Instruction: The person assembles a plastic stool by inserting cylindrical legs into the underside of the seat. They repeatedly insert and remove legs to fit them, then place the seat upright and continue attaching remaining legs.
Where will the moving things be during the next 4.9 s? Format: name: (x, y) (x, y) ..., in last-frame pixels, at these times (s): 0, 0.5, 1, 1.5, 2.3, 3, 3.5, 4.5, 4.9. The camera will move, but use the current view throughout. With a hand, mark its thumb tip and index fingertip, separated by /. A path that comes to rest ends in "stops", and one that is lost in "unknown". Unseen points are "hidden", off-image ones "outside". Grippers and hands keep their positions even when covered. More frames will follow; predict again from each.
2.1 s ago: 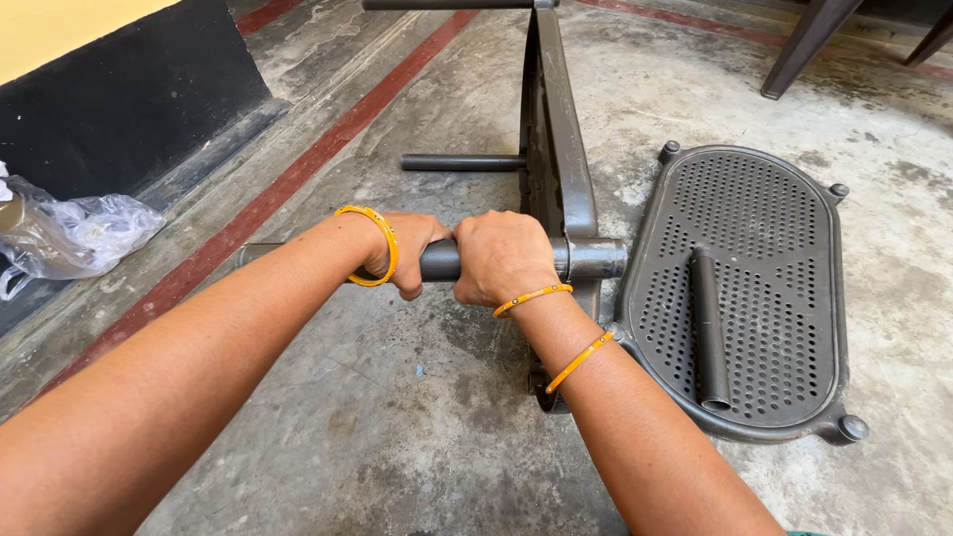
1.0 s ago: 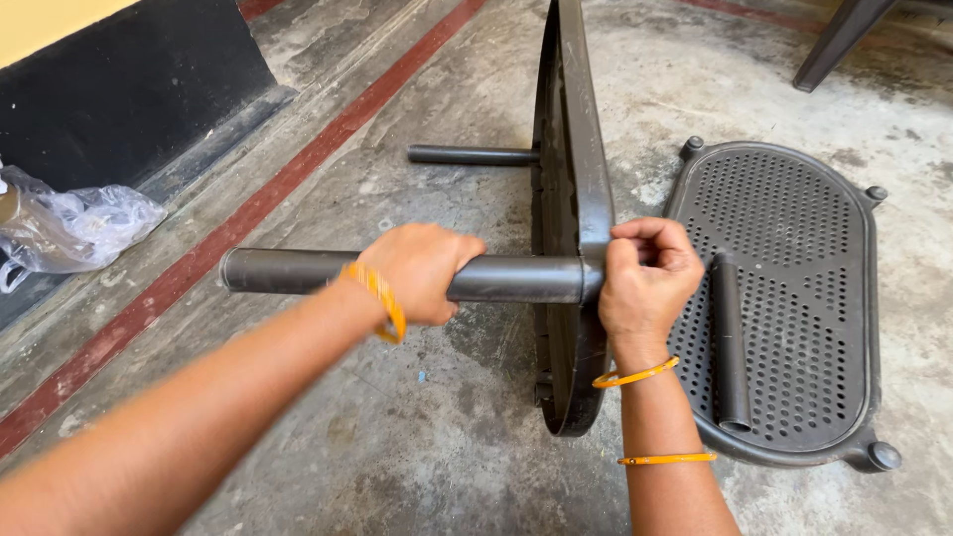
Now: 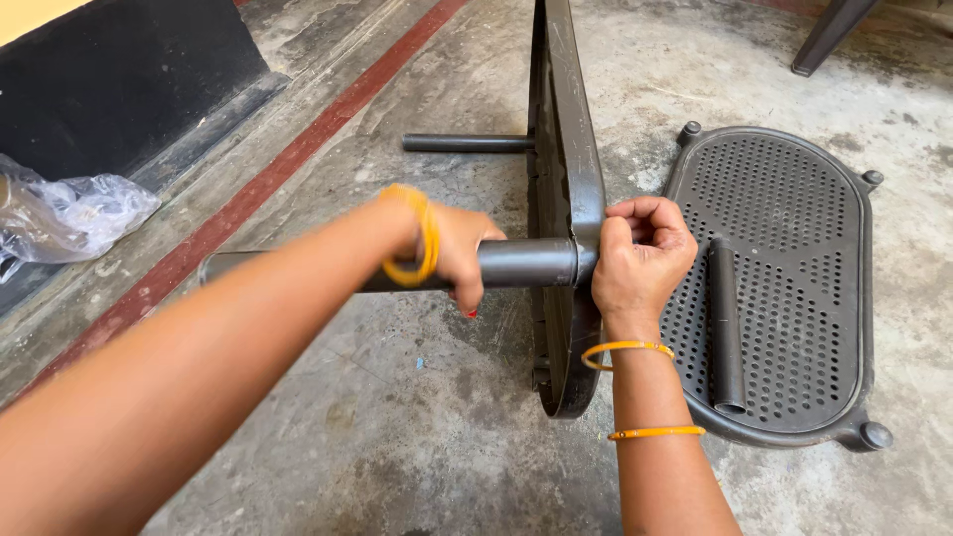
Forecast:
left hand: (463, 311)/(482, 283) (486, 248)/(497, 237) (472, 319)/(495, 296) (503, 249)/(509, 235) (500, 253)/(525, 232) (480, 318)/(506, 297) (507, 256)/(512, 252) (522, 247)/(525, 242) (504, 283)/(528, 251)

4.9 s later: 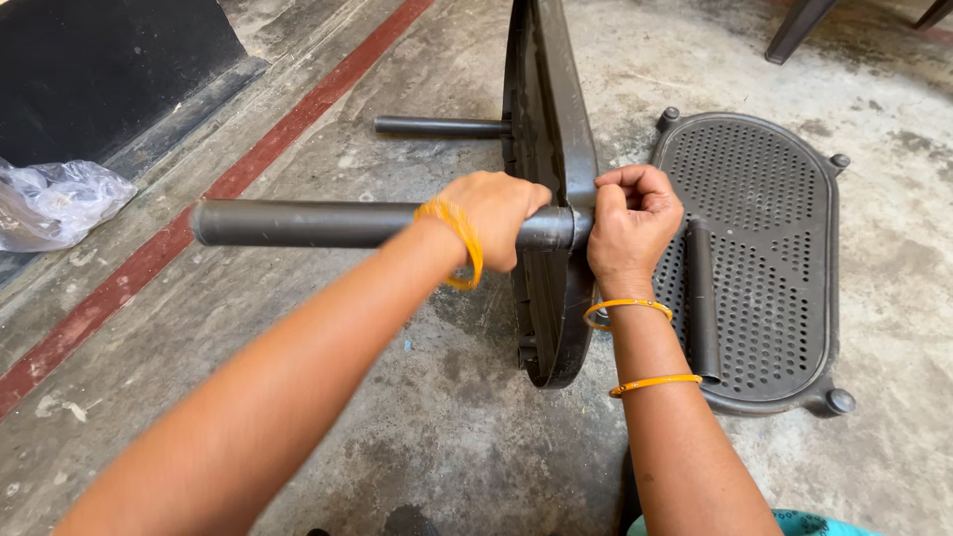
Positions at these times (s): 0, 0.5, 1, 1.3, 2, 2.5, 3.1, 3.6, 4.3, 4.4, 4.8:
dark cylindrical stool leg: (383, 225) (380, 237) (379, 240) (381, 245) (382, 237) (379, 246) (374, 239) (368, 248) (375, 244) (371, 245) (387, 272)
left hand: (501, 254)/(524, 222) (512, 231)/(532, 208) (488, 264)/(509, 229) (491, 283)/(504, 261) (483, 260)/(501, 224) (492, 279)/(513, 230) (451, 260)/(479, 227) (463, 275)/(489, 227) (450, 253)/(472, 221) (446, 263)/(468, 225) (450, 301)/(475, 266)
right hand: (614, 186)/(607, 184) (612, 186)/(604, 186) (605, 188)/(598, 186) (606, 189)/(597, 188) (607, 186)/(598, 186) (604, 190)/(595, 188) (599, 190)/(589, 189) (602, 188)/(591, 186) (616, 191)/(603, 191) (615, 190)/(602, 191) (610, 184)/(598, 184)

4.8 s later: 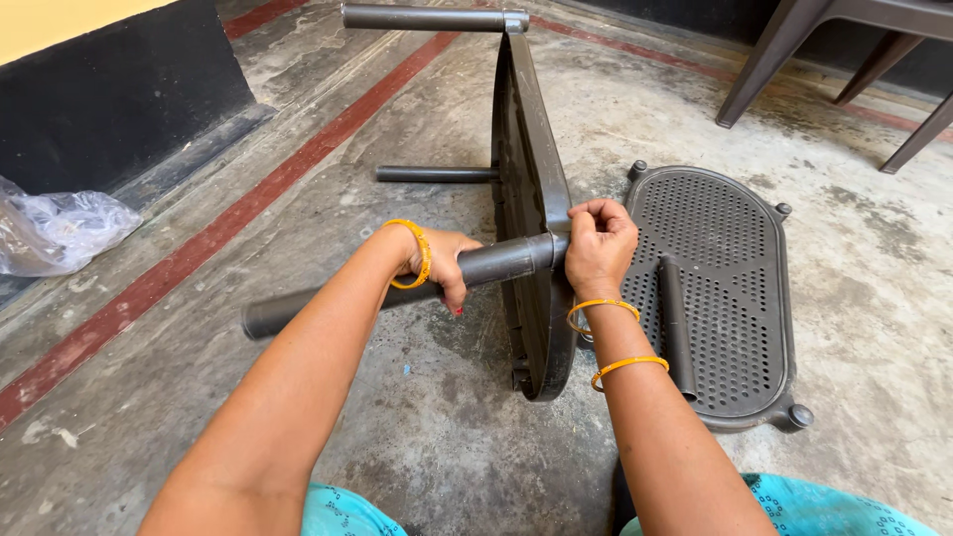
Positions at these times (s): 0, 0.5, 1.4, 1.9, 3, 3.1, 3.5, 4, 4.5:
dark plastic stool seat: (533, 205) (542, 211) (541, 222) (541, 222) (541, 222) (541, 222) (541, 222) (531, 244) (525, 218)
dark cylindrical stool leg: (399, 286) (413, 354) (601, 172) (781, 177) (715, 281) (710, 277) (731, 268) (759, 296) (759, 296)
left hand: (454, 311)/(475, 282) (453, 353)/(458, 327) (604, 179)/(623, 158) (720, 267)/(737, 249) (642, 363)/(658, 349) (637, 362)/(654, 349) (654, 349)/(656, 332) (597, 273)/(593, 222) (486, 298)/(492, 268)
right hand: (586, 213)/(577, 213) (602, 214)/(592, 217) (666, 207)/(680, 164) (724, 275)/(748, 263) (679, 358)/(698, 321) (674, 355)/(691, 327) (674, 307)/(685, 300) (572, 207)/(573, 206) (534, 231)/(565, 208)

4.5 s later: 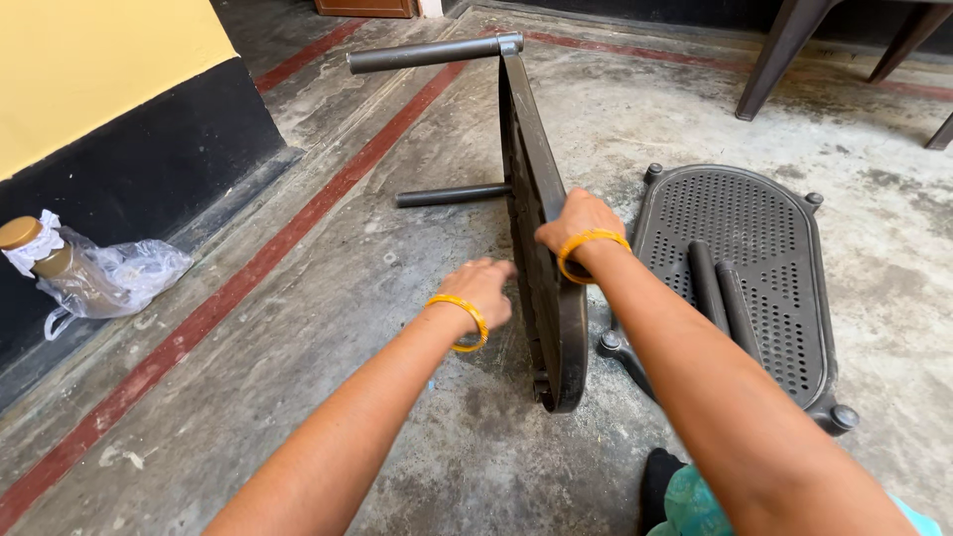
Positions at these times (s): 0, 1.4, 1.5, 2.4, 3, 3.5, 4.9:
dark plastic stool seat: (542, 223) (500, 105) (508, 109) (594, 131) (668, 77) (635, 80) (560, 182)
dark cylindrical stool leg: (451, 195) (451, 195) (451, 195) (451, 195) (451, 195) (451, 195) (435, 219)
left hand: (501, 302)/(508, 273) (550, 195)/(508, 190) (549, 186)/(512, 181) outside (690, 82)/(646, 58) (574, 256)/(543, 217) (588, 273)/(558, 254)
right hand: (544, 235)/(575, 210) (512, 357)/(553, 308) (501, 351)/(543, 288) outside outside (568, 132)/(651, 72) (572, 257)/(558, 203)

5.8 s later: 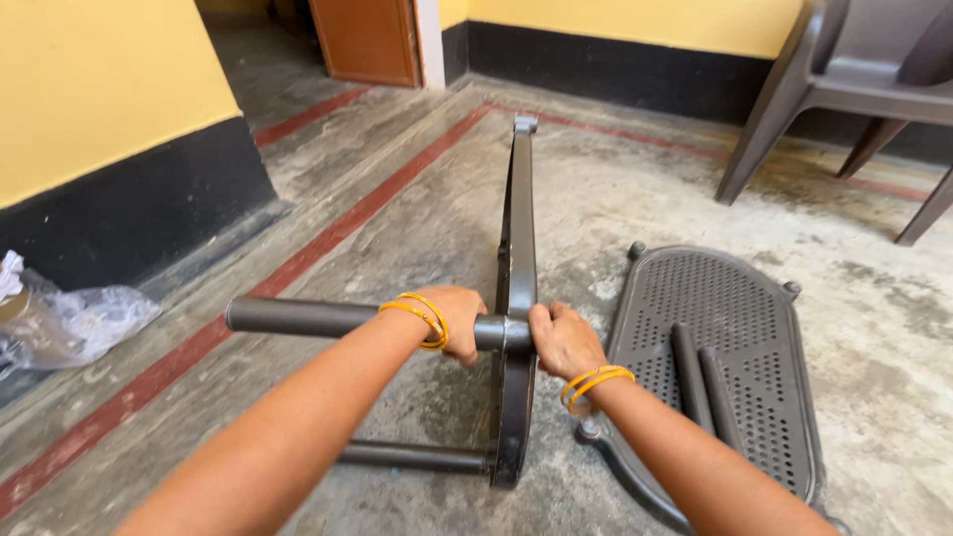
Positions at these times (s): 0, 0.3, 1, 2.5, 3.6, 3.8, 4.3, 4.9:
dark cylindrical stool leg: (368, 322) (359, 328) (340, 333) (361, 325) (370, 340) (375, 344) (384, 346) (357, 342)
left hand: (461, 365)/(466, 341) (457, 356)/(476, 328) (451, 345)/(458, 329) (450, 349)/(459, 325) (456, 364)/(480, 333) (454, 377)/(476, 357) (477, 332)/(485, 324) (454, 381)/(478, 368)

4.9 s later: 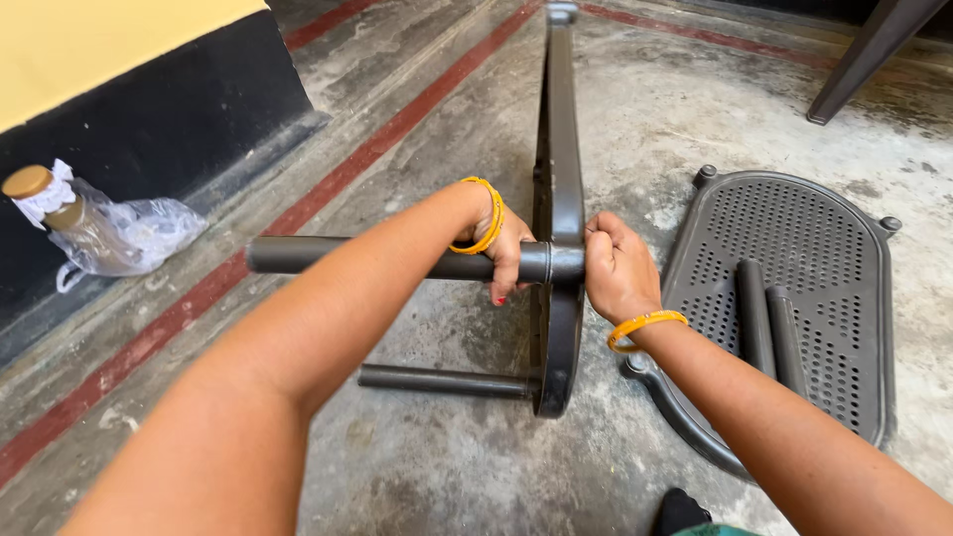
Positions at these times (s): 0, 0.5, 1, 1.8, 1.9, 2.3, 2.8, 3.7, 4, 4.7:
left hand: (497, 301)/(522, 289) (515, 244)/(519, 244) (500, 301)/(513, 284) (525, 250)/(545, 231) (513, 274)/(549, 236) (504, 290)/(528, 268) (497, 243)/(503, 238) (498, 245)/(504, 239) (491, 267)/(501, 240) (492, 277)/(510, 239)

